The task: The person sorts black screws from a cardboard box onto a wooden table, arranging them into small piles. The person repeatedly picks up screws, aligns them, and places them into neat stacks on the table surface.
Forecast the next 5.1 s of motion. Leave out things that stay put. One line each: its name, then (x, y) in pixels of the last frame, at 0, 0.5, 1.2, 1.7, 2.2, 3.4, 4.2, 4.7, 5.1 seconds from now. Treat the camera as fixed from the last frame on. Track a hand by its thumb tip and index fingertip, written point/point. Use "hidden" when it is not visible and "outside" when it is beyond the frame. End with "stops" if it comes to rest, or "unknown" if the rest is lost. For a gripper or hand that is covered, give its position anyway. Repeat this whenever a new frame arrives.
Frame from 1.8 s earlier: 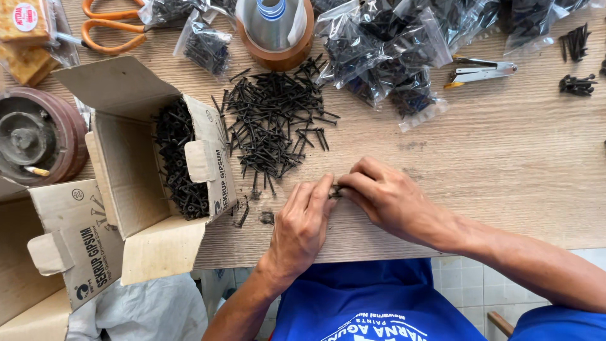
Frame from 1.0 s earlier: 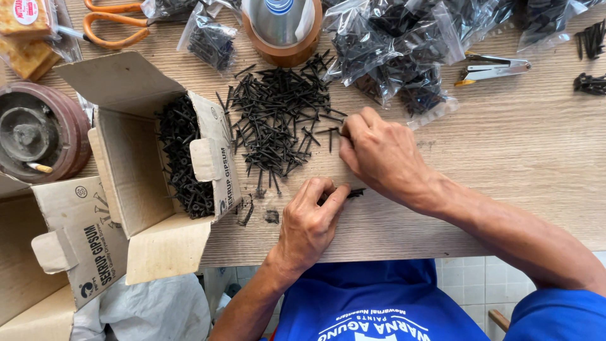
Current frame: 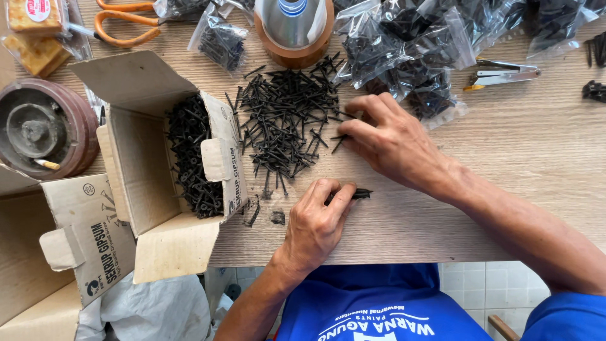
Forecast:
right hand: (342, 137)/(339, 127) (344, 137)/(329, 129) (372, 157)/(362, 136) (357, 163)/(348, 138) (367, 160)/(359, 155) (366, 169)/(371, 166) (358, 161)/(347, 148) (349, 153)/(346, 146) (361, 144)/(355, 146)

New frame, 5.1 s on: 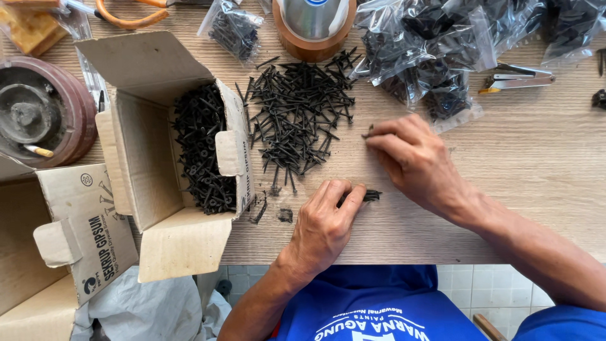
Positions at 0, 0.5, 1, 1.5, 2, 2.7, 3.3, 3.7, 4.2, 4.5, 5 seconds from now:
bundle of black screws: (367, 196) (367, 196) (367, 196) (367, 196) (366, 196) (363, 192) (377, 203) (502, 169) (602, 136) stops
left hand: (363, 196)/(365, 189) (364, 197)/(365, 188) (361, 197)/(364, 193) (361, 199)/(364, 192) (362, 197)/(364, 189) (363, 197)/(362, 168) (383, 209)/(384, 198) (502, 192)/(513, 162) (569, 172)/(603, 111) (566, 172)/(600, 114) (561, 173)/(591, 123)
right hand: (373, 143)/(366, 145) (383, 151)/(376, 139) (330, 139)/(333, 147) (335, 140)/(345, 141) (385, 137)/(385, 137) (367, 198)/(362, 186) (394, 205)/(381, 199) (513, 180)/(514, 165) (596, 140)/outside (588, 145)/outside (598, 146)/outside

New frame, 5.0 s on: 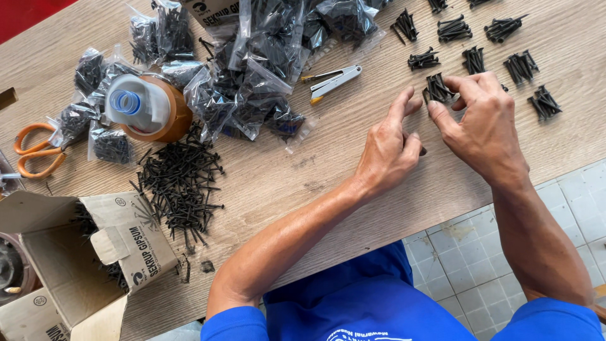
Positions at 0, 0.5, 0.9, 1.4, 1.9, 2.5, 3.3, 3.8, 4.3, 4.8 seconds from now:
bundle of black screws: hidden hidden hidden hidden hidden (274, 201) (292, 195) (287, 196) (278, 200) (284, 197)
left hand: (413, 138)/(412, 88) (417, 142)/(422, 79) (415, 143)/(420, 82) (323, 205)/(324, 173) (204, 231)/(194, 221) (231, 233)/(235, 216) (250, 230)/(251, 215) (258, 228)/(257, 218) (255, 228)/(256, 217) (265, 218)/(263, 211)
right hand: (430, 103)/(443, 78) (447, 95)/(441, 70) (451, 93)/(444, 66) (341, 182)/(334, 176) (215, 213)/(200, 202) (278, 195)/(275, 192) (306, 195)/(296, 188) (289, 205)/(277, 189) (282, 201)/(280, 201) (296, 200)/(293, 192)

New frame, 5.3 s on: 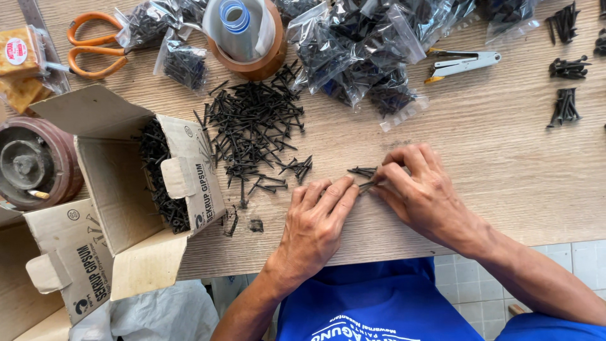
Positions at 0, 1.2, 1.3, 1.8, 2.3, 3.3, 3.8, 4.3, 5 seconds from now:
bundle of black screws: (365, 173) hidden hidden hidden (365, 176) (365, 176) (365, 176) (365, 176) (406, 187)
left hand: (349, 203)/(357, 189) (283, 189)/(289, 177) (287, 187)/(291, 175) (288, 183)/(286, 168) (307, 186)/(313, 168) (328, 166)/(339, 142) (334, 177)/(328, 145) (332, 158)/(323, 147) (399, 211)/(394, 186)
right hand: (375, 186)/(377, 177) (347, 192)/(343, 183) (330, 184)/(326, 180) (338, 153)/(345, 147) (346, 152)/(347, 133) (349, 157)/(347, 137) (350, 160)/(340, 139) (356, 146)/(354, 139) (409, 192)/(407, 178)

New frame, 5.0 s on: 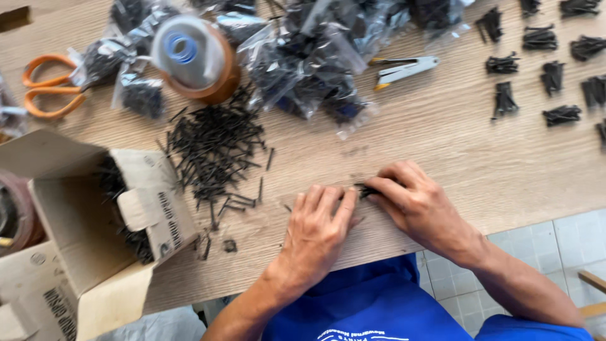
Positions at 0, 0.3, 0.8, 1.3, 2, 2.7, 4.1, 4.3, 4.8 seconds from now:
bundle of black screws: (365, 190) (481, 158) (567, 149) stops
bundle of black screws: hidden hidden hidden hidden hidden (251, 201) (279, 220) stops
left hand: (361, 214)/(354, 190) (444, 232)/(435, 190) (509, 194)/(535, 164) (508, 192)/(530, 165) (234, 217)/(242, 201) (240, 220)/(246, 195) (267, 232)/(273, 209) (274, 229)/(280, 215) (275, 229)/(280, 215)
right hand: (370, 195)/(365, 181) (481, 163)/(480, 146) (555, 147)/(571, 143) (549, 153)/(584, 140) (319, 221)/(316, 209) (264, 187)/(277, 182) (293, 214)/(287, 214) (285, 177)/(277, 173) (285, 163)/(278, 164)

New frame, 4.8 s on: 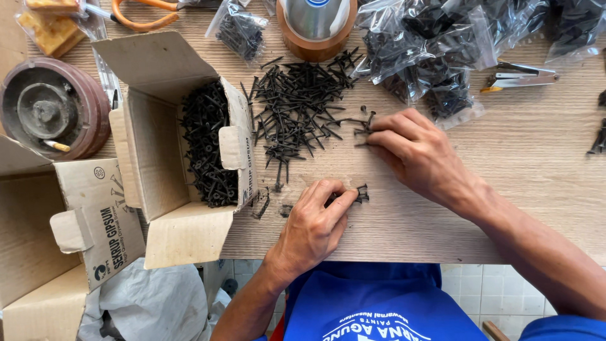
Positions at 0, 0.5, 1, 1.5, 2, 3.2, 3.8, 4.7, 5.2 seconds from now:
bundle of black screws: outside outside outside outside outside outside (605, 195) outside outside
bundle of black screws: (356, 195) (358, 194) (360, 196) (359, 196) (375, 206) (550, 203) (605, 195) hidden hidden
left hand: (347, 206)/(358, 193) (349, 205)/(360, 193) (350, 206)/(360, 194) (349, 207)/(358, 195) (362, 216)/(374, 203) (532, 207)/(549, 200) (577, 193)/outside (348, 148)/(351, 135) (318, 145)/(323, 125)
right hand: (371, 142)/(366, 141) (387, 150)/(386, 123) (376, 167)/(376, 162) (387, 112)/(379, 113) (382, 180)/(379, 157) (553, 211)/(548, 194) outside (417, 185)/(418, 182) (343, 134)/(346, 128)

